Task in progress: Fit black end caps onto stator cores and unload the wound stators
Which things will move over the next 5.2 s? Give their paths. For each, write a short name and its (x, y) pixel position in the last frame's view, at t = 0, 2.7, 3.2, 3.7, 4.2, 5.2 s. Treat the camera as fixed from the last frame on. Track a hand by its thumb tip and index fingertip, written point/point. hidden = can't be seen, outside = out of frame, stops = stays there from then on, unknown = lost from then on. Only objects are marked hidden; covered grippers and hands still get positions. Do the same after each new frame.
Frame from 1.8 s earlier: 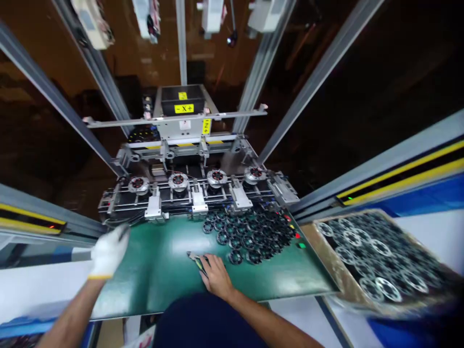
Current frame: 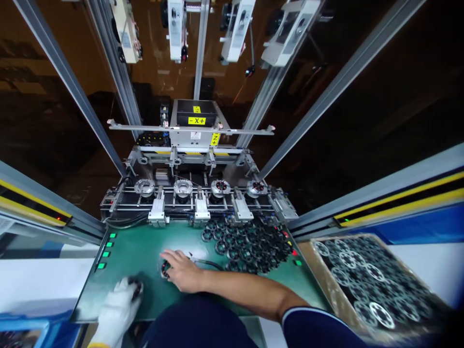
copper-wound stator: (136, 288) (146, 266) stops
copper-wound stator: (220, 187) (139, 286) (140, 284) hidden hidden (142, 284)
copper-wound stator: (256, 188) (263, 185) (166, 284) hidden hidden (159, 282)
stator core with black end cap: hidden hidden hidden (234, 266) (215, 273) (144, 181)
left hand: (140, 286)/(142, 284) (145, 287)/(146, 286) (144, 290)/(140, 287) (168, 277)/(160, 260) (188, 293)/(183, 258) (132, 284)/(121, 275)
right hand: (167, 274)/(169, 270) (267, 197)/(262, 195) (169, 293)/(169, 293) (234, 282)/(232, 268) (216, 284)/(217, 283) (144, 185)/(143, 186)

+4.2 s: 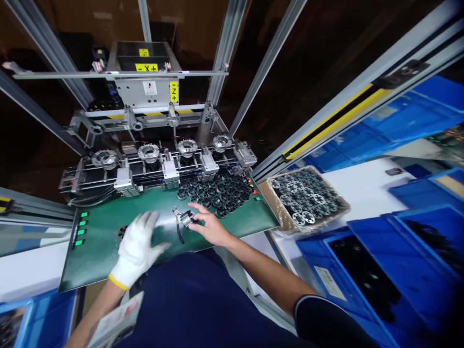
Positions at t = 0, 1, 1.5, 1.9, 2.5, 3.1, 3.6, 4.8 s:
stator core with black end cap: (186, 219) (102, 154) (104, 156) stops
stator core with black end cap: hidden hidden hidden hidden hidden hidden (205, 203) (149, 148)
left hand: (165, 241)/(156, 215) (116, 251)/(103, 247) (117, 250)/(104, 246) (118, 250)/(105, 245) (117, 250)/(105, 246) (115, 249)/(104, 245) (115, 250)/(106, 243) (116, 250)/(109, 244)
right hand: (189, 227)/(190, 227) (103, 157)/(102, 159) (105, 159)/(107, 161) (105, 158)/(107, 160) (112, 162)/(108, 163) (160, 231)/(150, 228) (200, 211)/(197, 205) (152, 154)/(149, 154)

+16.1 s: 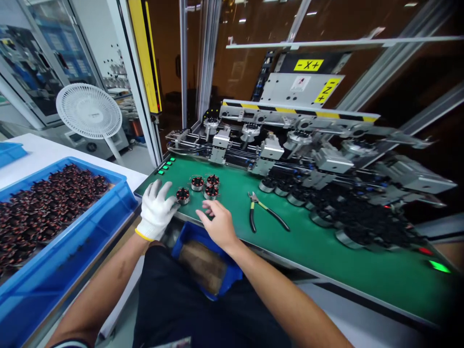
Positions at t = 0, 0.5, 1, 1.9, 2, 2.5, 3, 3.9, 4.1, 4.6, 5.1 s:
copper-wound stator: (197, 183) (197, 183) (197, 183) (197, 183) (197, 183) (197, 183) (198, 196) hidden hidden hidden hidden
copper-wound stator: (211, 192) (211, 192) (211, 192) (217, 193) (220, 191) (223, 191) (223, 191) (217, 198) (213, 198) (204, 197) (208, 197)
left hand: (177, 202)/(174, 199) (179, 205)/(180, 195) (184, 203)/(183, 196) (194, 189)/(185, 186) (193, 188)/(186, 187) (204, 208)/(199, 208) (203, 203)/(197, 200) (213, 202)/(210, 198) (211, 205)/(205, 200) (204, 202)/(200, 199) (208, 183)/(213, 183)
right hand: (198, 208)/(200, 202) (181, 198)/(184, 203) (191, 213)/(188, 212) (214, 197)/(213, 196) (218, 196)/(217, 194) (203, 203)/(200, 204) (212, 217)/(205, 214) (217, 199)/(221, 198) (215, 209)/(215, 207) (236, 213)/(233, 208) (213, 179)/(212, 185)

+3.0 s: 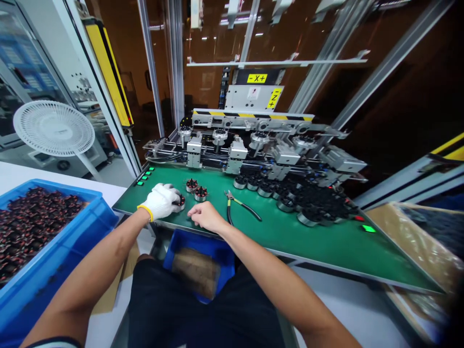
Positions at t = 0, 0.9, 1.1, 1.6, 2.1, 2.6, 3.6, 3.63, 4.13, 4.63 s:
wire cutters with yellow-black handles: (234, 202) (234, 202) (234, 202) (234, 202) (234, 202) (234, 202) (236, 206) (236, 206) (226, 297) (215, 296)
copper-wound stator: (178, 201) hidden hidden hidden hidden hidden (167, 201) stops
copper-wound stator: (191, 186) (191, 186) (191, 186) (191, 186) (191, 185) (194, 193) (186, 232) (186, 233) (166, 256) (168, 261)
copper-wound stator: (201, 193) (194, 200) (190, 201) (180, 201) stops
left hand: (183, 207)/(177, 205) (192, 205)/(189, 201) (190, 208)/(185, 204) (184, 206)/(180, 204) (186, 187)/(191, 187) (197, 199)/(191, 194) (192, 236)/(185, 232) (191, 237)/(184, 234) (176, 258)/(168, 256) (175, 264)/(168, 261)
right hand: (193, 219)/(186, 217) (196, 201)/(199, 200) (195, 211)/(194, 209) (213, 212)/(210, 208) (191, 183)/(191, 189) (212, 209)/(207, 207) (240, 217)/(237, 205) (241, 216)/(238, 205) (231, 343)/(214, 295) (223, 341)/(206, 280)

